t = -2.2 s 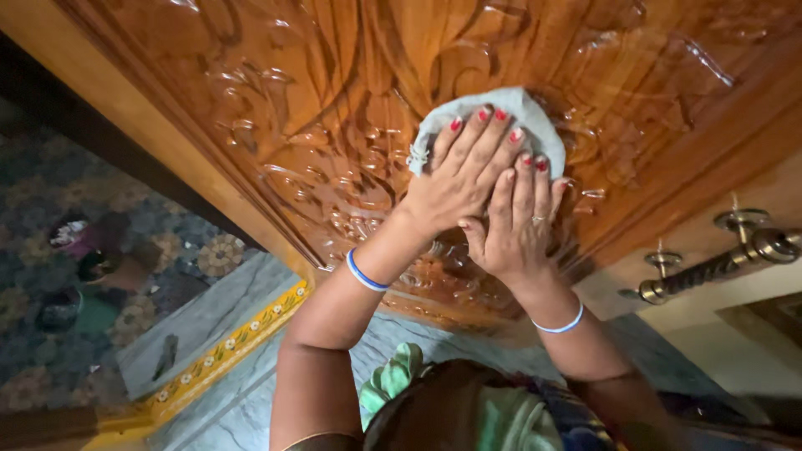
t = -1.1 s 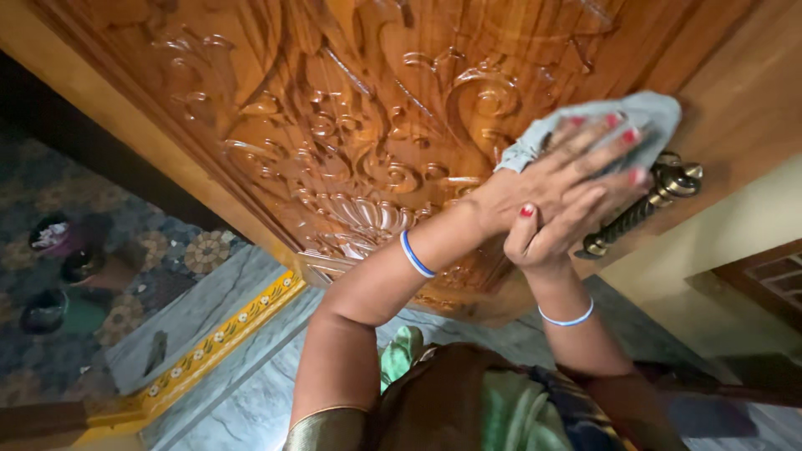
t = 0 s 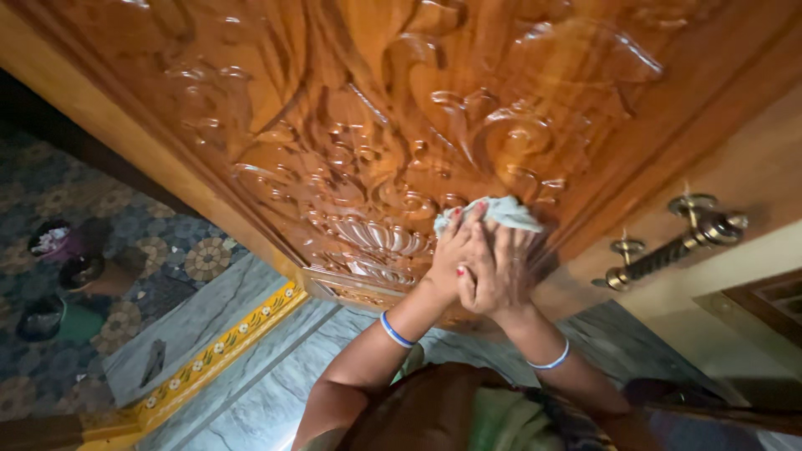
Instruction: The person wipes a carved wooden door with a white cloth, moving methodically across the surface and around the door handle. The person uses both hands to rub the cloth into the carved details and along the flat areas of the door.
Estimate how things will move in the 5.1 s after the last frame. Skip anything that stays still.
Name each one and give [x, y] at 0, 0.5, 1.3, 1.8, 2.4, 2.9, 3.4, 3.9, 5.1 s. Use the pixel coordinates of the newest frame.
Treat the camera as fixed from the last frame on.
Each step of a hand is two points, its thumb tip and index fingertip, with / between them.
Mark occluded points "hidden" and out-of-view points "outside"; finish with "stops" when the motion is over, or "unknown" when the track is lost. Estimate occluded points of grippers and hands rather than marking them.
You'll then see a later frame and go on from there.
white cloth: [489, 215] [437, 208] [378, 203] [308, 187] [324, 214] [453, 242] [542, 220] [516, 247] [559, 188]
left hand: [502, 255]/[512, 218] [451, 241]/[451, 207] [374, 211]/[370, 188] [354, 214]/[336, 204] [386, 246]/[380, 224] [478, 280]/[480, 254] [533, 268]/[545, 241] [522, 281]/[534, 249] [555, 222]/[572, 187]
right hand: [462, 266]/[481, 223] [407, 259]/[413, 217] [334, 243]/[328, 208] [306, 233]/[281, 208] [325, 259]/[317, 221] [425, 281]/[431, 247] [503, 263]/[537, 231] [487, 279]/[512, 251] [509, 226]/[543, 188]

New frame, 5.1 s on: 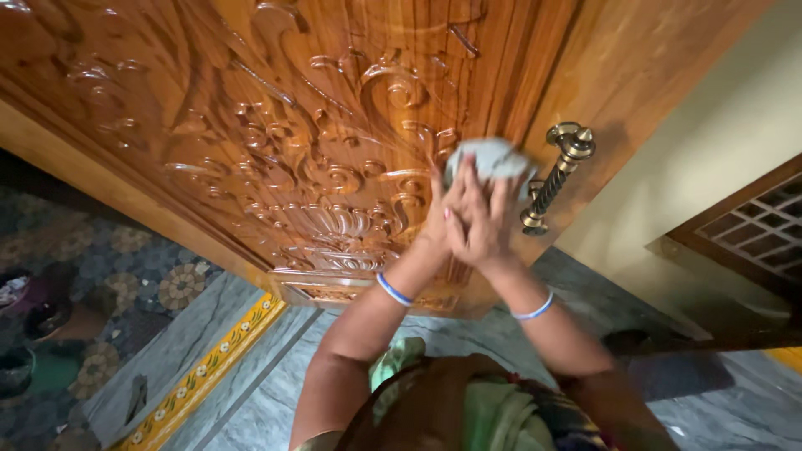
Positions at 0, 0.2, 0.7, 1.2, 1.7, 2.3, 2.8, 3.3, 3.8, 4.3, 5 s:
white cloth: [490, 165] [500, 88] [453, 143] [420, 129] [343, 119] [276, 134] [198, 122] [115, 143] [126, 202] [284, 265] [237, 223]
left hand: [495, 198]/[504, 163] [497, 150]/[505, 105] [460, 185]/[459, 149] [429, 169]/[420, 134] [369, 161]/[348, 127] [297, 165]/[258, 143] [241, 145]/[177, 135] [163, 192]/[114, 181] [120, 262]/[78, 261] [248, 252]/[208, 249] [251, 244]/[230, 222]
right hand: [448, 209]/[471, 167] [441, 165]/[483, 107] [398, 206]/[424, 153] [365, 199]/[376, 147] [306, 199]/[302, 137] [243, 208]/[221, 152] [194, 200]/[162, 150] [118, 208]/[56, 173] [140, 250]/[92, 227] [253, 293]/[235, 263] [257, 253]/[233, 227]

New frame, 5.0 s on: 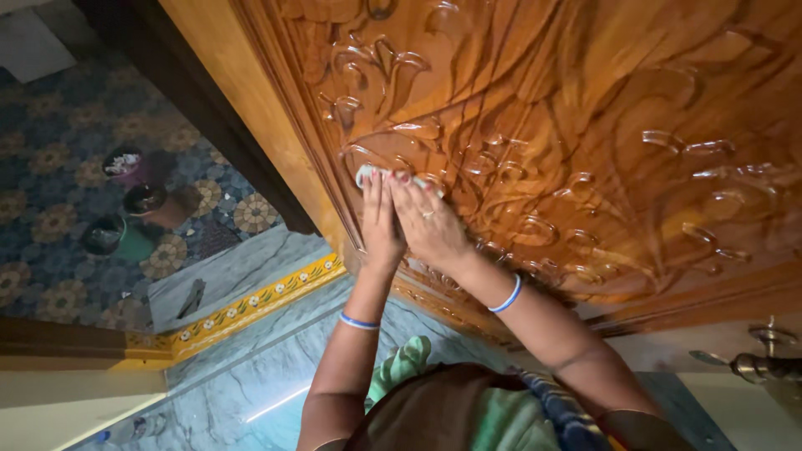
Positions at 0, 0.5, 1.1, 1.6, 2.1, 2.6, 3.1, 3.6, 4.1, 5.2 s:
white cloth: [395, 182] [438, 217] [554, 234] [548, 246] [572, 239] [677, 196] [579, 259] [662, 294] [739, 272] outside
left hand: [394, 206]/[387, 179] [446, 245]/[434, 219] [542, 263]/[559, 239] [537, 271]/[550, 249] [557, 263]/[566, 247] [650, 233]/[675, 204] [556, 283]/[575, 269] [640, 314]/[670, 302] [718, 287]/[752, 271] [800, 279]/outside
right hand: [404, 217]/[395, 185] [455, 249]/[444, 223] [574, 266]/[566, 255] [546, 275]/[546, 255] [580, 271]/[572, 256] [664, 236]/[711, 206] [577, 280]/[594, 262] [676, 341]/[676, 326] [734, 294]/[763, 274] outside

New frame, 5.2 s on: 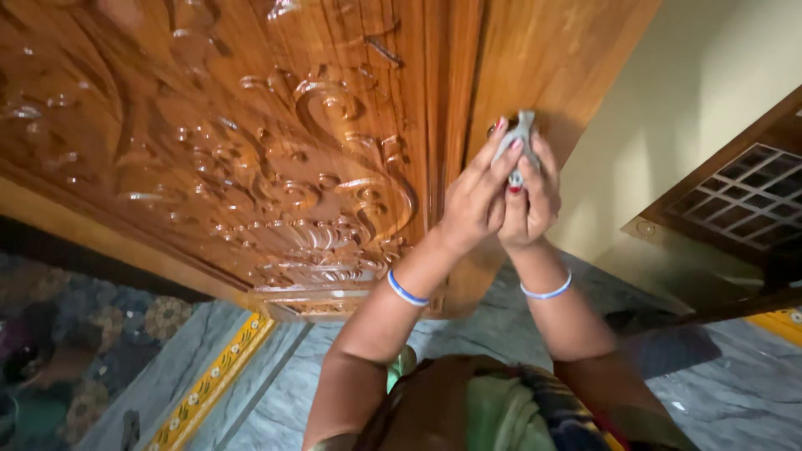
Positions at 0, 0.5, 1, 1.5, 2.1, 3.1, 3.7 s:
white cloth: [518, 147] [509, 206] [499, 221] [502, 136] [477, 190] [429, 161] [435, 244]
left hand: [507, 171]/[518, 142] [501, 218]/[512, 205] [484, 236]/[497, 221] [484, 162]/[497, 143] [470, 218]/[476, 204] [410, 202]/[414, 171] [423, 282]/[426, 249]
right hand: [518, 184]/[523, 154] [515, 224]/[516, 208] [500, 235]/[506, 226] [505, 174]/[504, 158] [493, 217]/[486, 210] [416, 210]/[423, 173] [424, 277]/[429, 240]

